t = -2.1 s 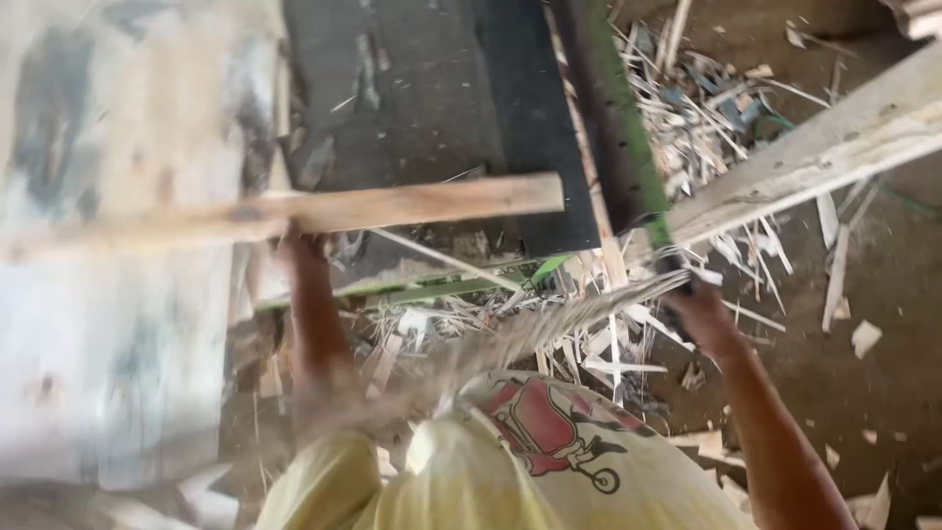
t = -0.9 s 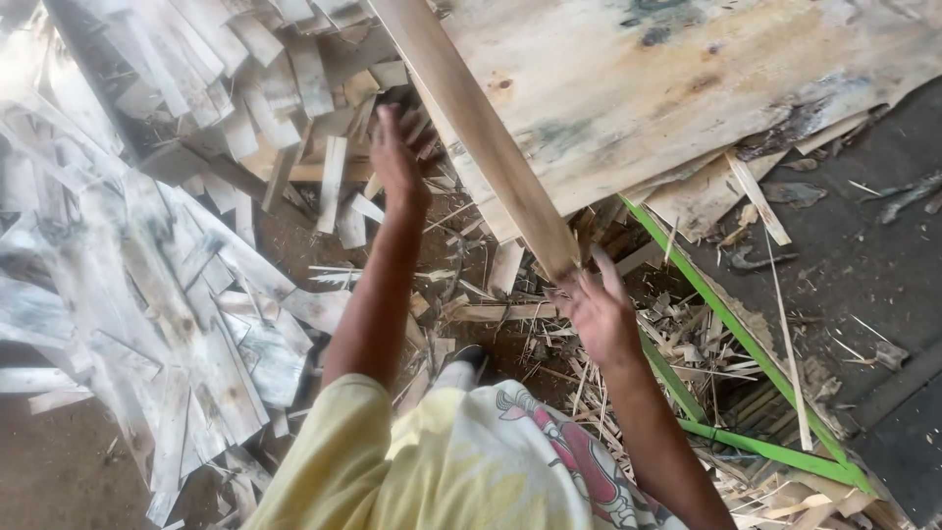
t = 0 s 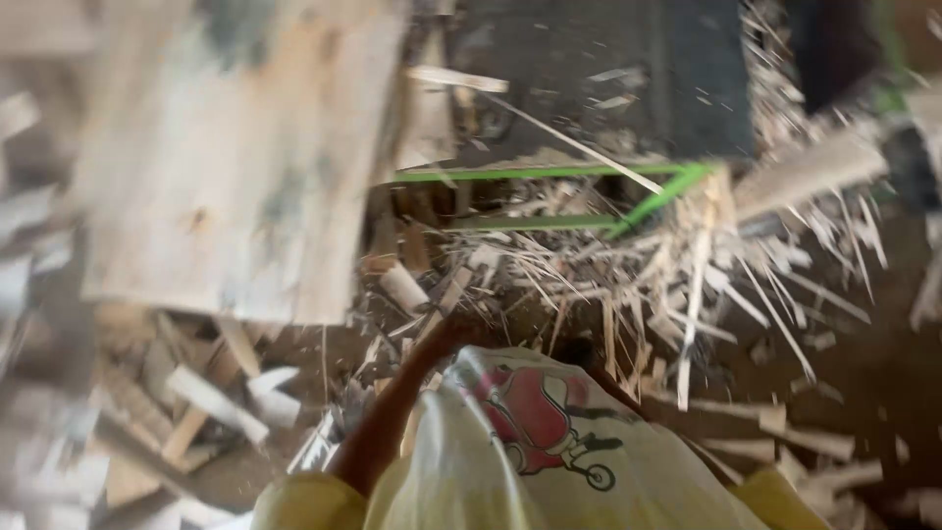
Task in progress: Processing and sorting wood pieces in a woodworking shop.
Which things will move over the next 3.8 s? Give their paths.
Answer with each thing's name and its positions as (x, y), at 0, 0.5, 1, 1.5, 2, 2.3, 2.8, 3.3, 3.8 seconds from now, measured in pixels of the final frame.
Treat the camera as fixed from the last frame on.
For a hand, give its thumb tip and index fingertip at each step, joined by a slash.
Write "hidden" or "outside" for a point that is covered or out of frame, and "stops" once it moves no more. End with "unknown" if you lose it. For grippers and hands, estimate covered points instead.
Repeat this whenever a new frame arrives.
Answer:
long pale veneer strip: hidden hidden hidden (807, 94) (807, 94) (807, 75) outside outside (649, 84)
green cutter blade lever with black handle: (854, 52) (854, 52) (854, 52) (854, 52) (854, 52) (854, 52) (854, 52) (854, 52) (911, 2)
left hand: (480, 333)/(485, 333) (622, 312)/(622, 304) (755, 159)/(746, 140) (768, 149)/(752, 116) (761, 151)/(751, 111) (764, 154)/(745, 123) (785, 129)/(767, 114) (795, 25)/(780, 11) (596, 201)/(575, 187)
right hand: (541, 351)/(535, 341) (628, 400)/(624, 398) (675, 354)/(686, 346) (709, 280)/(705, 295) (705, 272)/(713, 261) (749, 245)/(738, 248) (915, 178)/(908, 184) (872, 138)/(860, 123) (931, 206)/(881, 198)

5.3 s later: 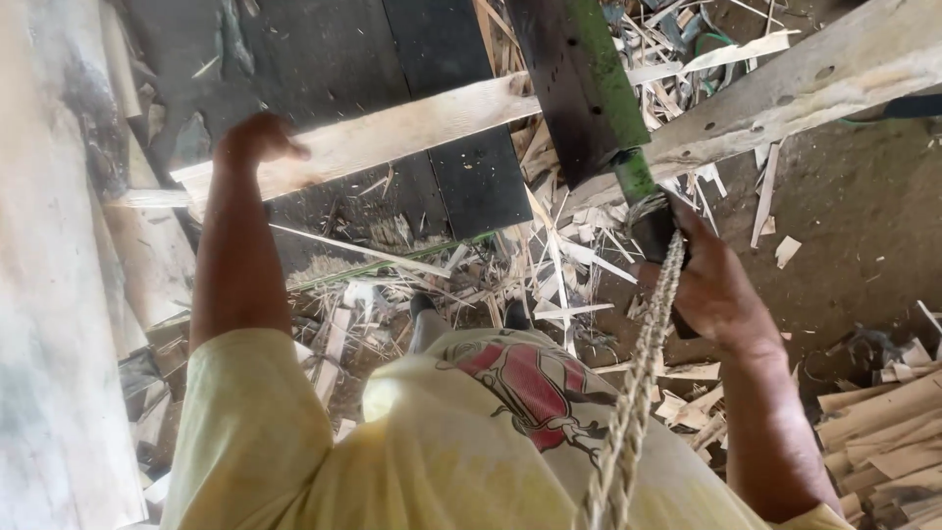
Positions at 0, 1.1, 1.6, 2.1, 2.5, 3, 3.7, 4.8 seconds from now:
long pale veneer strip: (427, 125) (373, 61) (435, 57) (459, 68) (465, 74) (468, 67) (425, 135) outside
green cutter blade lever with black handle: (589, 81) (556, 86) (558, 79) (549, 86) (535, 97) (526, 99) (535, 78) hidden
left hand: (309, 161)/(293, 139) (394, 189)/(368, 172) (438, 131)/(428, 111) (472, 139)/(438, 99) (464, 134)/(444, 95) (469, 143)/(454, 101) (460, 257)/(456, 250) outside
right hand: (652, 243)/(635, 217) (600, 280)/(604, 249) (600, 281)/(607, 249) (602, 289)/(603, 246) (581, 287)/(586, 250) (568, 285)/(578, 255) (571, 267)/(574, 248) (404, 414)/(401, 405)

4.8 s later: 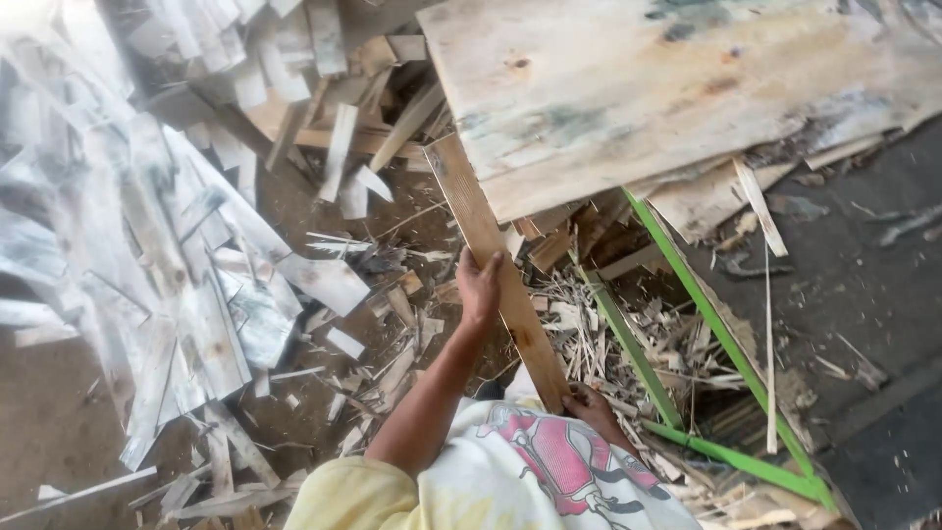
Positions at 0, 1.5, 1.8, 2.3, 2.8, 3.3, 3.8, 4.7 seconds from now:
large veneer sheet with knot and hole: (662, 81) (665, 76) (662, 70) (649, 86) (656, 99) (662, 107) (665, 77) (699, 121)
left hand: (497, 248)/(489, 238) (461, 108)/(460, 115) (463, 98)/(449, 93) (439, 66)/(413, 61) (428, 52)/(416, 51) (460, 105)/(450, 107) (475, 69)/(482, 71) (496, 100)/(521, 106)
right hand: (564, 395)/(562, 386) (548, 230)/(562, 240) (565, 227)/(577, 232) (556, 236)/(588, 244) (574, 250)/(607, 254) (612, 275)/(646, 288) (449, 143)/(500, 102) (497, 141)/(526, 115)

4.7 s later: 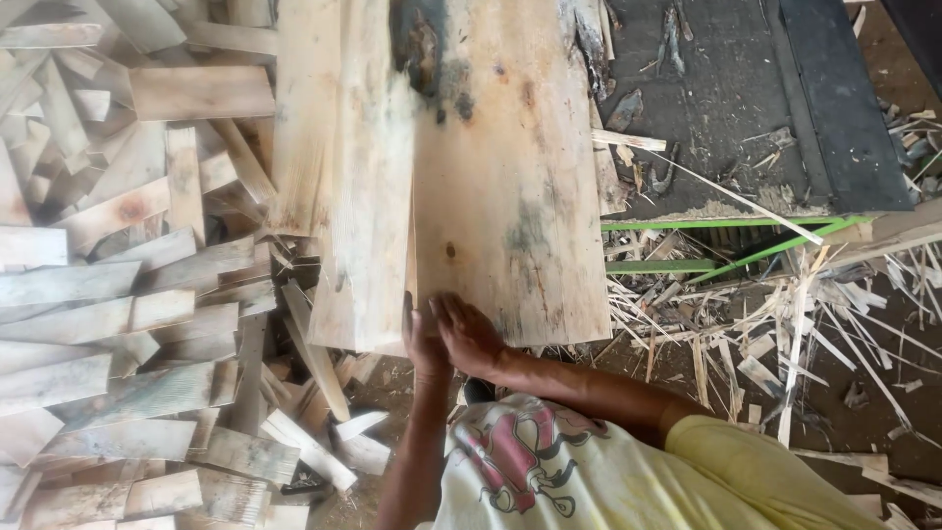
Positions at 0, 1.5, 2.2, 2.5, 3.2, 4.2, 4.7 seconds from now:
large veneer sheet with knot and hole: (493, 147) (434, 191) (504, 122) (717, 80) (685, 173) (669, 137) (669, 137)
left hand: (410, 315)/(416, 290) (378, 341)/(401, 325) (430, 196)/(444, 166) (904, 214)/outside (527, 338)/(501, 307) (441, 216)/(408, 208) (452, 228)/(406, 219)
right hand: (448, 329)/(440, 294) (439, 360)/(419, 316) (608, 220)/(604, 237) (793, 273)/(798, 259) (705, 337)/(704, 340) (549, 192)/(562, 159) (540, 136)/(532, 94)

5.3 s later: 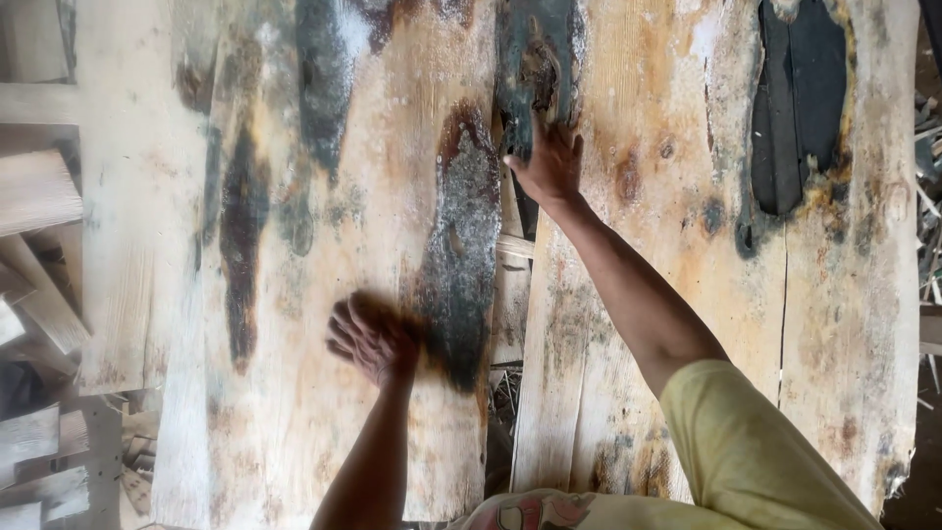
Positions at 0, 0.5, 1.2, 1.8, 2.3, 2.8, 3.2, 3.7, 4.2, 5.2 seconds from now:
dark gray-green bark patch: (536, 71) (552, 53) hidden hidden hidden hidden hidden hidden hidden hidden
dark white-speckled bark patch: (462, 243) (462, 243) (462, 243) (453, 241) (434, 289) (451, 259) (449, 242) (445, 251) (468, 272) (456, 261)
left hand: (411, 314)/(343, 297) (404, 308)/(347, 295) (393, 301)/(332, 291) (395, 324)/(342, 311) (388, 327)/(342, 315) (377, 326)/(340, 309) (401, 327)/(346, 310) (389, 335)/(348, 319) (399, 333)/(341, 327) (395, 338)/(340, 328)
right hand: (510, 153)/(538, 107) (535, 131)/(536, 111) (821, 104)/(832, 99) (467, 242)/(493, 202) (455, 229)/(463, 204) (484, 232)/(496, 191) (464, 213)/(484, 165) (458, 196)/(469, 184) (507, 182)/(517, 157) (469, 353)/(438, 315)

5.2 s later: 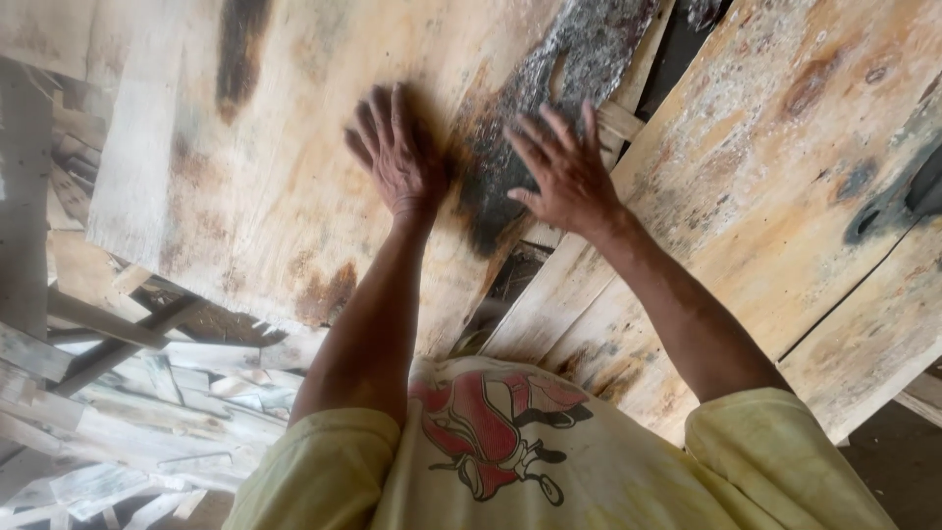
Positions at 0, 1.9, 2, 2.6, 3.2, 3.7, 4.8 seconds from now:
large veneer sheet with knot and hole: (802, 213) (802, 213) (802, 213) (802, 213) (802, 213) (802, 213) (774, 313)
small dark brown bark strip: (704, 12) (704, 12) (704, 12) outside outside outside hidden
left hand: (440, 128)/(388, 75) (449, 130)/(397, 61) (453, 139)/(402, 68) (457, 151)/(403, 80) (455, 155)/(404, 89) (455, 140)/(399, 63) (529, 310)/(519, 242)

